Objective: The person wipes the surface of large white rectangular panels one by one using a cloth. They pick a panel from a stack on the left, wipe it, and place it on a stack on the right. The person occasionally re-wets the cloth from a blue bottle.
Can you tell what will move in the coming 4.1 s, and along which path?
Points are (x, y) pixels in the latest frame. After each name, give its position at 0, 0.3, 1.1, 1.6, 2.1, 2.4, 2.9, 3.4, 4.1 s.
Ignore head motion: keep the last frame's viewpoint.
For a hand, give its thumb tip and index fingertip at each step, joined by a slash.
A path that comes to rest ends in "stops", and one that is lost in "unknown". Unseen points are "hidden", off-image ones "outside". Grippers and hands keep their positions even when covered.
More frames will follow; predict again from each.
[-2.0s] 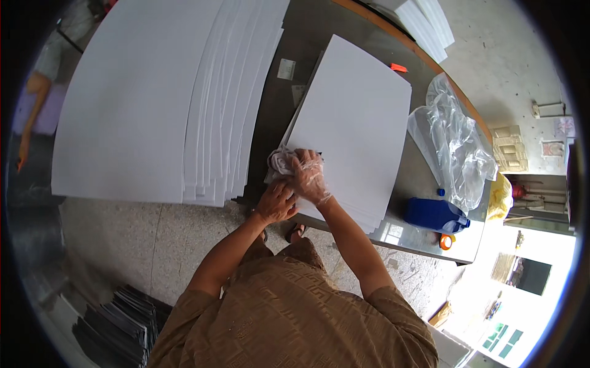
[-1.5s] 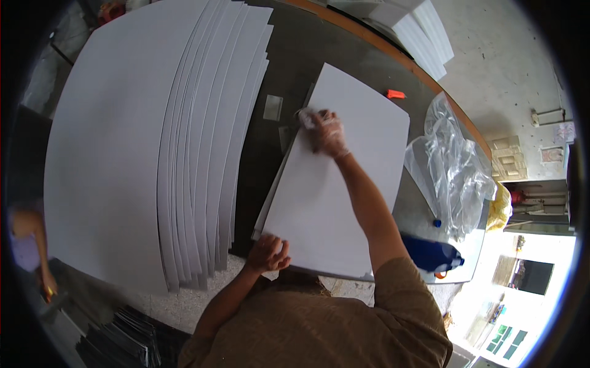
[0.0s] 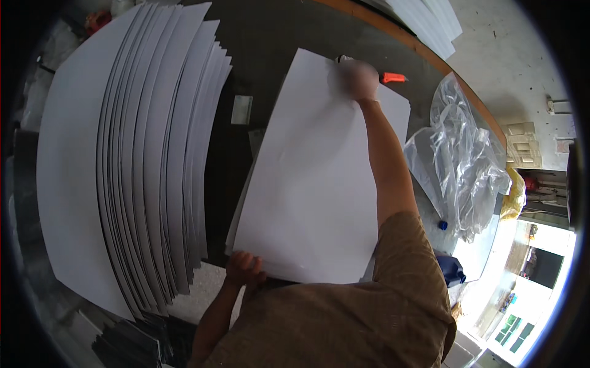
crumpled wiping cloth: (348, 67) (329, 195) (384, 79) (357, 219) (375, 255) (353, 238) (366, 242) (360, 248) (328, 243)
large white panel: (318, 166) (318, 166) (318, 166) (318, 166) (318, 166) (325, 166) (339, 183) (44, 135) (76, 167)
left hand: (265, 271)/(259, 258) (267, 266)/(259, 252) (263, 273)/(254, 259) (267, 260)/(259, 245) (257, 241)/(246, 227) (251, 229)/(237, 217) (270, 269)/(269, 252) (52, 266)/(47, 254) (60, 267)/(59, 269)
right hand: (341, 73)/(350, 64) (326, 205)/(329, 184) (377, 81)/(384, 75) (353, 226)/(362, 212) (370, 259)/(382, 250) (347, 241)/(359, 232) (362, 247)/(372, 237) (358, 252)/(363, 240) (322, 249)/(334, 235)

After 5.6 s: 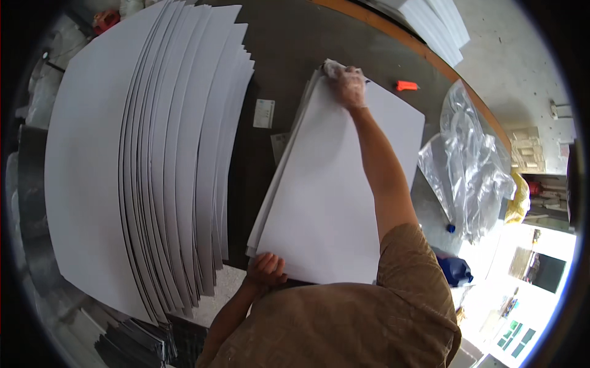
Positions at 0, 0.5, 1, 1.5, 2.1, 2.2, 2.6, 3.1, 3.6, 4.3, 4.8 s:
crumpled wiping cloth: (336, 72) (308, 246) (367, 78) (335, 258) (399, 101) (397, 131) (362, 252) (414, 110) (373, 254) (371, 246) (392, 243)
large white panel: (341, 179) (341, 179) (341, 179) (341, 179) (341, 179) (341, 179) (341, 179) (341, 179) (341, 179) (364, 161) (168, 166)
left hand: (287, 275)/(282, 260) (288, 267)/(283, 252) (286, 275)/(279, 259) (287, 269)/(281, 252) (282, 277)/(274, 260) (283, 274)/(275, 257) (285, 269)/(278, 252) (283, 274)/(275, 258) (283, 246)/(271, 231) (328, 256)/(329, 246) (142, 308)/(133, 289)
right hand: (328, 81)/(333, 70) (310, 253)/(304, 236) (357, 84)/(368, 77) (338, 264)/(333, 250) (391, 104)/(400, 100) (390, 135)/(399, 129) (357, 261)/(367, 242) (409, 111)/(418, 112) (367, 256)/(378, 246) (366, 249)/(378, 240) (389, 245)/(400, 233)

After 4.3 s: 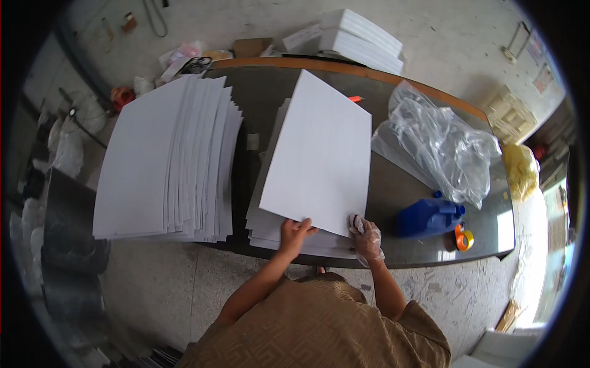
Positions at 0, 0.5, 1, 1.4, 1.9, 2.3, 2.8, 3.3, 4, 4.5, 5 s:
crumpled wiping cloth: (357, 226) (368, 211) (320, 208) (321, 201) (370, 220) (325, 205) (269, 215) (297, 118) (299, 234) (328, 114) (324, 196)
large white panel: (323, 154) (202, 141) (144, 158) (145, 181) stops
large white panel: (269, 219) (269, 219) (269, 219) (269, 219) (317, 166) stops
left hand: (307, 220)/(307, 214) (159, 223)/(158, 212) (111, 227)/(115, 226) (141, 252)/(146, 258) (267, 215)/(257, 209) (276, 237)/(267, 223) (292, 252)/(283, 233) (293, 257)/(283, 240) (289, 253)/(278, 236) (288, 261)/(279, 244) (285, 256)/(279, 237)
right hand: (352, 229)/(361, 220) (365, 213)/(371, 200) (318, 215)/(323, 200) (324, 191)/(323, 199) (371, 209)/(367, 214) (319, 202)/(324, 200) (276, 221)/(270, 208) (297, 126)/(296, 115) (301, 235)/(296, 222) (323, 121)/(323, 113) (324, 202)/(325, 188)

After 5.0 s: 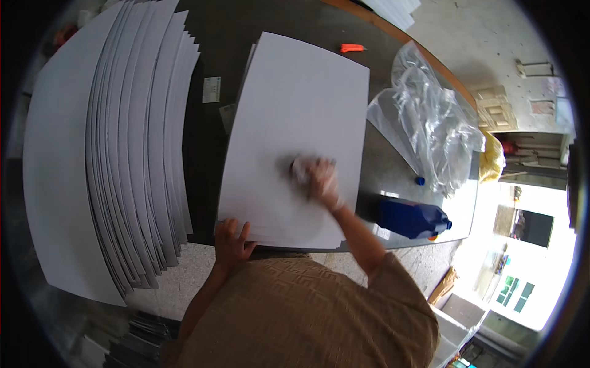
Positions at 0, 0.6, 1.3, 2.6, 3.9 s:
crumpled wiping cloth: (302, 170) (349, 77) (334, 190) (356, 203) (358, 247)
large white panel: (297, 133) (297, 133) (297, 133) (282, 130) (46, 178)
left hand: (255, 242)/(248, 224) (251, 243)/(250, 229) (252, 238)/(250, 219) (268, 244)/(269, 232) (105, 276)/(83, 254)
right hand: (301, 177)/(304, 161) (343, 81)/(349, 75) (333, 197)/(338, 186) (358, 209)/(358, 200) (360, 253)/(349, 246)

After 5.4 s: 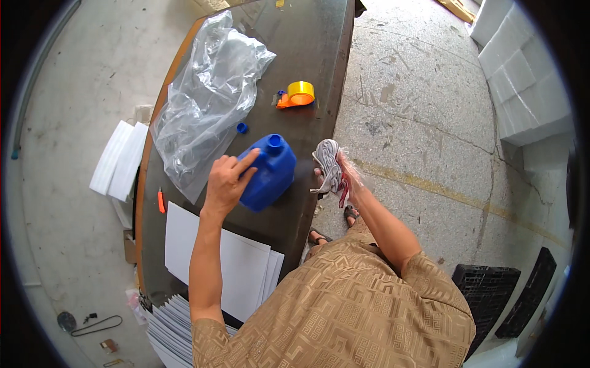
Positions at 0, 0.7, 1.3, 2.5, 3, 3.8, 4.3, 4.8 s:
crumpled wiping cloth: (329, 166) (352, 171) (352, 176) (352, 180) (349, 182) stops
blue plastic bottle: (265, 173) (296, 164) stops
left hand: (255, 171)/(258, 151) (329, 165)/(330, 156) (337, 170)/(337, 162) (345, 172)/(341, 168) (345, 172)/(341, 173) (350, 182)/(341, 172) stops
right hand: (343, 151)/(325, 151) (364, 157)/(347, 158) (366, 162)/(348, 158) (366, 167)/(349, 163) (361, 169)/(345, 166) stops

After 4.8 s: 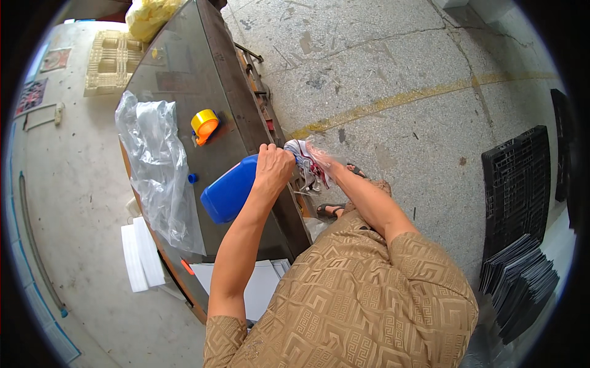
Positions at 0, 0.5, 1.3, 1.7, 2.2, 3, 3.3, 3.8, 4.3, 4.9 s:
left hand: (294, 162)/(281, 162) (288, 159)/(282, 162) (286, 163)/(282, 164) (289, 171)/(288, 171) (296, 179)/(294, 179) (297, 172)/(294, 173) (293, 170)/(290, 170) (277, 169)/(272, 164) (279, 167)/(274, 163) (284, 168)/(279, 165)

